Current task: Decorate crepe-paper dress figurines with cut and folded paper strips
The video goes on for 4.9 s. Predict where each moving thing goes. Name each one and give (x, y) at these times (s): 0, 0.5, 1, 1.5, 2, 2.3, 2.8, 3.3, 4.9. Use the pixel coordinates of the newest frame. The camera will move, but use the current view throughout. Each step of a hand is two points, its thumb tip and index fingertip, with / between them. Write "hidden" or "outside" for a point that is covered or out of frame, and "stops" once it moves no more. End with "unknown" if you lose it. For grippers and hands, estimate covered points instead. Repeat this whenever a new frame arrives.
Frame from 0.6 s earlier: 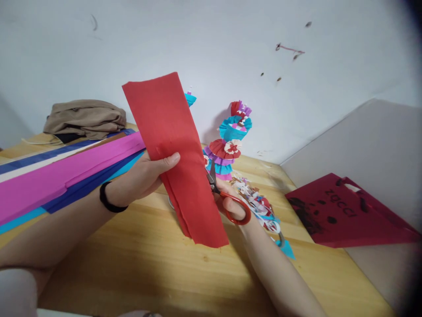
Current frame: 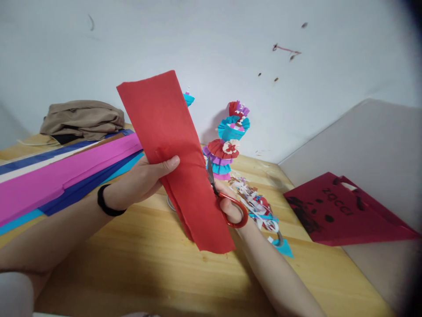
large red crepe-paper sheet: (180, 161) (180, 162) (181, 165) (181, 167) (181, 167) (181, 166) (180, 166) (180, 169) (186, 175)
left hand: (185, 155)/(191, 153) (187, 156)/(192, 151) (189, 161)/(192, 156) (189, 162)/(193, 156) (190, 164)/(197, 158) (190, 164)/(195, 159) (187, 166)/(197, 160) (192, 172)/(201, 161) (189, 159)/(198, 161)
right hand: (225, 202)/(194, 187) (223, 200)/(195, 190) (223, 198)/(195, 180) (217, 200)/(198, 196) (221, 198)/(190, 179) (220, 197)/(192, 178) (217, 198)/(193, 185) (215, 197)/(203, 190) (223, 194)/(201, 190)

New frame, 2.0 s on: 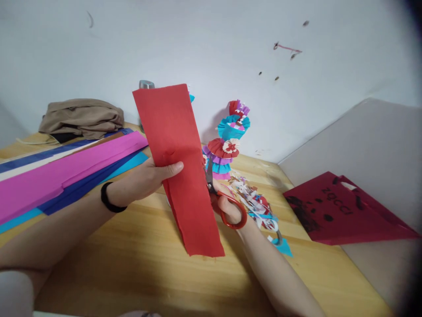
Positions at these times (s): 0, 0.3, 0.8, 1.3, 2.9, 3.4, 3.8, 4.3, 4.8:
large red crepe-paper sheet: (181, 166) (181, 166) (180, 166) (180, 169) (188, 174) (188, 175) (186, 175) (185, 177) (187, 182)
left hand: (190, 163)/(197, 158) (190, 163)/(196, 158) (188, 166)/(197, 159) (192, 172)/(202, 161) (190, 158)/(198, 160) (187, 156)/(195, 158) (187, 155)/(195, 153) (185, 158)/(195, 158) (187, 163)/(198, 162)
right hand: (221, 198)/(191, 179) (220, 196)/(192, 177) (217, 197)/(194, 184) (215, 196)/(204, 189) (223, 193)/(202, 189) unknown

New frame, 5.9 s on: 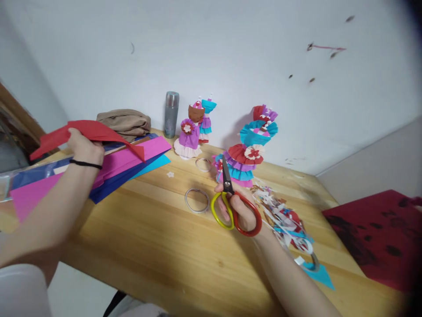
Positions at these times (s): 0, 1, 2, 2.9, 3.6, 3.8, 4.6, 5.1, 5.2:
scissors with red and yellow handles: (228, 188) hidden (183, 243) stops
large red crepe-paper sheet: (89, 132) (98, 166) (129, 158) stops
short red crepe-paper strip: hidden hidden (216, 176) (246, 181) (234, 172) (228, 172) (235, 194) (242, 196) (238, 198)
left hand: (68, 130)/(81, 120) (139, 163)/(137, 163) (213, 165)/(205, 166) (236, 176)/(228, 177) (217, 173)/(208, 168) (214, 173)/(205, 170) (257, 178)/(252, 199) (233, 194)/(228, 192) (231, 189)/(225, 187)

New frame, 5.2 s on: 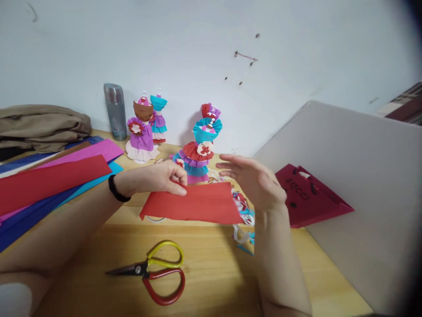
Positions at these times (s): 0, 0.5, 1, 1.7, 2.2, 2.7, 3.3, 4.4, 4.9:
short red crepe-paper strip: (193, 203) (184, 192) (181, 188) (174, 176) (188, 169) (191, 189) (173, 195) (182, 181) (193, 176)
left hand: (186, 195)/(180, 192) (187, 178)/(179, 180) (183, 180)/(178, 183) (170, 167)/(162, 170) (164, 159)/(155, 155) (183, 165)/(187, 168) (189, 179)/(176, 186) (180, 171)/(164, 173) (165, 174)/(159, 173)
right hand: (250, 178)/(227, 163) (218, 191)/(204, 172) (207, 179)/(205, 170) (219, 166)/(215, 165) (233, 162)/(229, 161) (218, 179)/(214, 180) (213, 178)/(200, 175) (223, 162)/(222, 174) (238, 162)/(238, 170)

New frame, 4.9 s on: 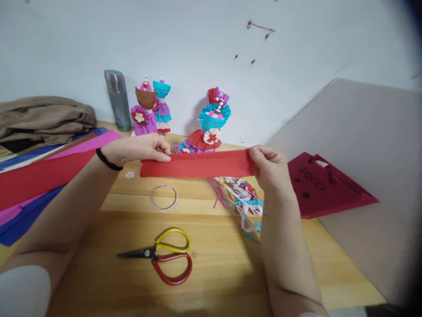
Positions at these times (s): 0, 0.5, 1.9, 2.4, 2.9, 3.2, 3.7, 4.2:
short red crepe-paper strip: (198, 165) (202, 159) (192, 172) (189, 172) (192, 167) (195, 166) (190, 165) (191, 165)
left hand: (170, 162)/(164, 162) (162, 152)/(156, 151) (188, 168)/(174, 170) (185, 168)/(174, 171) (186, 163)/(171, 166) (181, 162)/(168, 164) (180, 161)/(173, 162) (178, 161)/(172, 160)
right hand: (248, 149)/(247, 158) (254, 148)/(250, 156) (230, 156)/(231, 163) (227, 156)/(228, 163) (226, 155)/(229, 158) (228, 154)/(232, 160) stops

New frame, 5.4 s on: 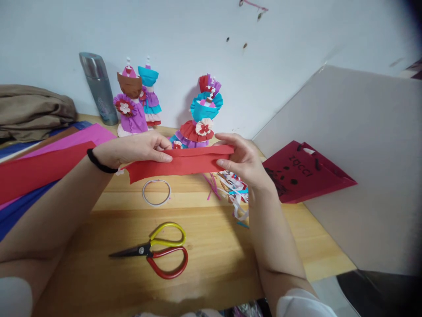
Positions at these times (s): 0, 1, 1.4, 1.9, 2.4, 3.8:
short red crepe-paper strip: (181, 162) (177, 161) (183, 170) (185, 160) (193, 165) (181, 169)
left hand: (174, 165)/(167, 167) (170, 158)/(156, 165) (180, 170)/(171, 174) (181, 159)/(170, 166) (195, 156)/(191, 162) (186, 147)/(179, 153)
right hand: (215, 162)/(215, 138) (219, 144)/(217, 147) (214, 147)/(218, 150) (244, 134)/(227, 142) (204, 155)/(203, 152) (202, 160)/(197, 157)

